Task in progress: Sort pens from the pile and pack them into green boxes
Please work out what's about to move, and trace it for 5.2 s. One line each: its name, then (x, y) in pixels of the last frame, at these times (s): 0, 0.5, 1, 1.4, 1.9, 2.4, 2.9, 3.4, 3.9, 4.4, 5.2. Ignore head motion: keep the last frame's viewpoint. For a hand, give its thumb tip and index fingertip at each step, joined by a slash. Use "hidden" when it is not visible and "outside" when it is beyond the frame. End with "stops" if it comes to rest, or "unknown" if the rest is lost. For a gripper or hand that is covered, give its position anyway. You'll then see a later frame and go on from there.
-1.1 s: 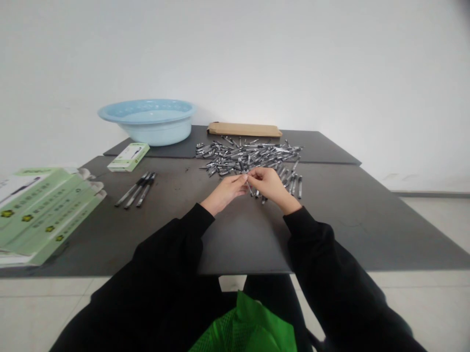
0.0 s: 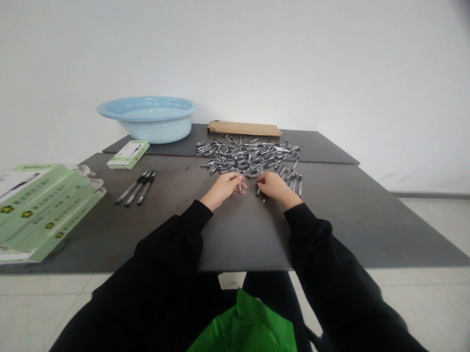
clear pen with black grip: (240, 185) (240, 185) (239, 183) (235, 179) (228, 172) (220, 166) (248, 184) (253, 186) (253, 188) (252, 188) (253, 184)
thin pen refill: hidden hidden hidden hidden hidden hidden (280, 166) (288, 167) (289, 167) (289, 168) hidden
left hand: (244, 178)/(245, 181) (246, 180)/(245, 184) (244, 180)/(245, 184) (240, 176)/(242, 181) (233, 168)/(234, 172) (223, 160)/(226, 164) (246, 188)/(249, 192) (248, 192)/(252, 196) (249, 192)/(252, 197) (250, 193)/(252, 197) (255, 190)/(255, 196)
right hand: (261, 184)/(256, 186) (264, 186)/(259, 185) (254, 183)/(251, 184) (250, 183)/(247, 184) (246, 182)/(244, 184) (243, 180)/(239, 183) (288, 142)/(291, 164) (302, 136)/(300, 164) (307, 137)/(303, 164) (306, 136)/(301, 164) (274, 155)/(272, 152)

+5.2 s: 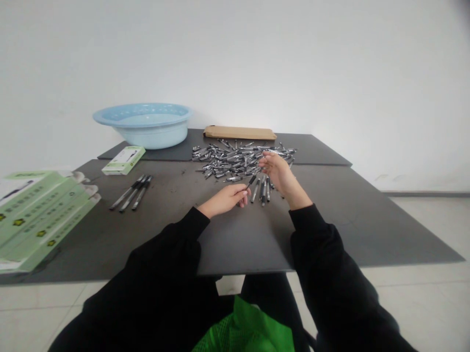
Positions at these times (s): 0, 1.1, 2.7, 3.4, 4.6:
clear pen with black grip: (247, 187) (195, 155) (171, 151) (171, 136) (180, 134)
left hand: (249, 193)/(249, 198) (199, 163)/(202, 170) (173, 155)/(176, 156) (173, 140)/(175, 141) (179, 139)/(182, 139)
right hand: (266, 158)/(265, 155) (286, 171)/(282, 170) (258, 159)/(252, 162) (219, 134)/(220, 133) (216, 142)/(216, 142)

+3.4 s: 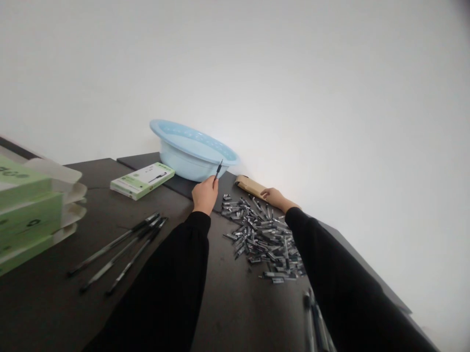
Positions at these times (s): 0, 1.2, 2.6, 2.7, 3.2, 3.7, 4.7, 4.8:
clear pen with black grip: (217, 175) (227, 177) (282, 212) (301, 244) (301, 309) (314, 321) (312, 323) (311, 324)
left hand: (217, 181)/(216, 181) (225, 183)/(225, 183) (284, 223)/(279, 219) (307, 253)/(298, 254) (301, 321)/(292, 324) (312, 337)/(301, 333) (308, 337)/(297, 332) (308, 337)/(297, 332)
right hand: (261, 193)/(260, 192) (250, 197)/(248, 196) (370, 311)/(349, 298) (387, 318)/(365, 305) (389, 321)/(365, 303) (380, 333)/(362, 320) (384, 341)/(368, 330) (386, 342)/(370, 331)

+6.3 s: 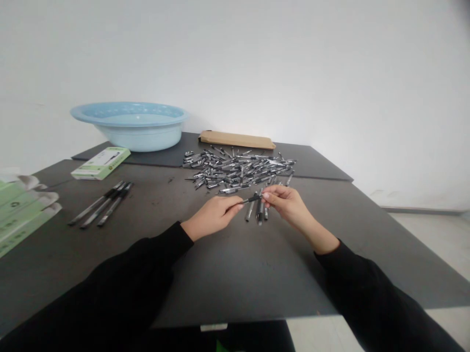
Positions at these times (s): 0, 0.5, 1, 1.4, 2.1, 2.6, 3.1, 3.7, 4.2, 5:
clear pen with black grip: (246, 201) (247, 199) (245, 203) (245, 203) (249, 201) (251, 201) (201, 160) (205, 171) (212, 179) (227, 191)
clear pen cap: hidden hidden hidden hidden hidden hidden hidden hidden (226, 192) (251, 181)
left hand: (242, 206)/(245, 209) (247, 203)/(244, 203) (242, 193)/(245, 202) (241, 194)/(242, 204) (248, 204)/(249, 212) (250, 207)/(249, 217) (200, 165)/(203, 174) (202, 170)/(205, 179) (209, 176)/(211, 183) (224, 193)/(223, 201)
right hand: (263, 195)/(262, 194) (264, 192)/(264, 197) (264, 193)/(264, 197) (263, 193)/(264, 198) (267, 192)/(265, 191) (266, 190)/(266, 196) (246, 193)/(242, 184) (234, 196)/(232, 196) (234, 194)/(228, 192) (256, 174)/(256, 177)

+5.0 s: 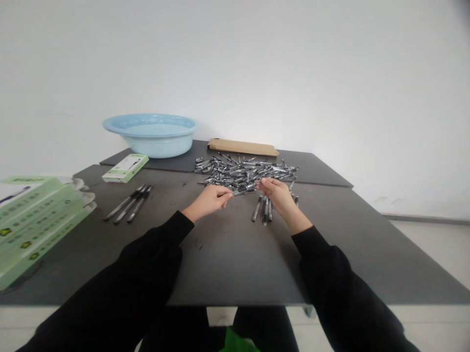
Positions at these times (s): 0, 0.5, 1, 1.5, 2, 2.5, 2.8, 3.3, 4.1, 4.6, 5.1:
clear pen with black grip: (236, 194) (238, 194) (240, 193) (240, 193) (241, 194) (209, 185) (161, 186) (142, 198) hidden hidden hidden
clear pen cap: (257, 185) (256, 186) (253, 189) (251, 190) (250, 190) (198, 183) (170, 179) hidden hidden hidden hidden
left hand: (233, 195)/(232, 202) (236, 197)/(233, 205) (238, 197)/(231, 207) (236, 197)/(231, 207) (237, 200)/(233, 211) (207, 189)/(207, 186) (158, 191)/(154, 193) (144, 203)/(139, 206) (151, 197)/(135, 191) stops
right hand: (261, 179)/(261, 182) (259, 179)/(258, 183) (254, 184)/(254, 186) (252, 186)/(254, 188) (252, 186)/(253, 187) (255, 183)/(252, 187) (253, 187)/(248, 191) (246, 195)/(244, 202) (245, 199)/(241, 202) (245, 196)/(242, 194) (240, 200)/(238, 199)

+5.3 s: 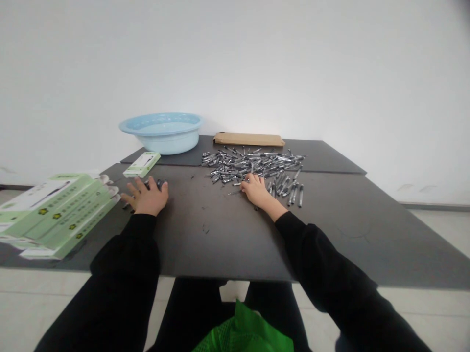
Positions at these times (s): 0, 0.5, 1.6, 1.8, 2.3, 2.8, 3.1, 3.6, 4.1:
clear pen barrel with black grip: hidden (240, 182) (251, 185) (253, 188) stops
thin pen refill: (236, 193) (271, 168) (285, 163) (282, 162) (281, 162) (281, 162) (282, 161) (283, 159) (283, 157)
left hand: (167, 183)/(151, 179) (233, 183)/(233, 184) (250, 186)/(246, 195) (253, 188)/(246, 197) stops
right hand: (244, 190)/(242, 189) (270, 168)/(268, 166) (279, 159)/(286, 156) (275, 159)/(280, 157) (274, 157)/(279, 159) stops

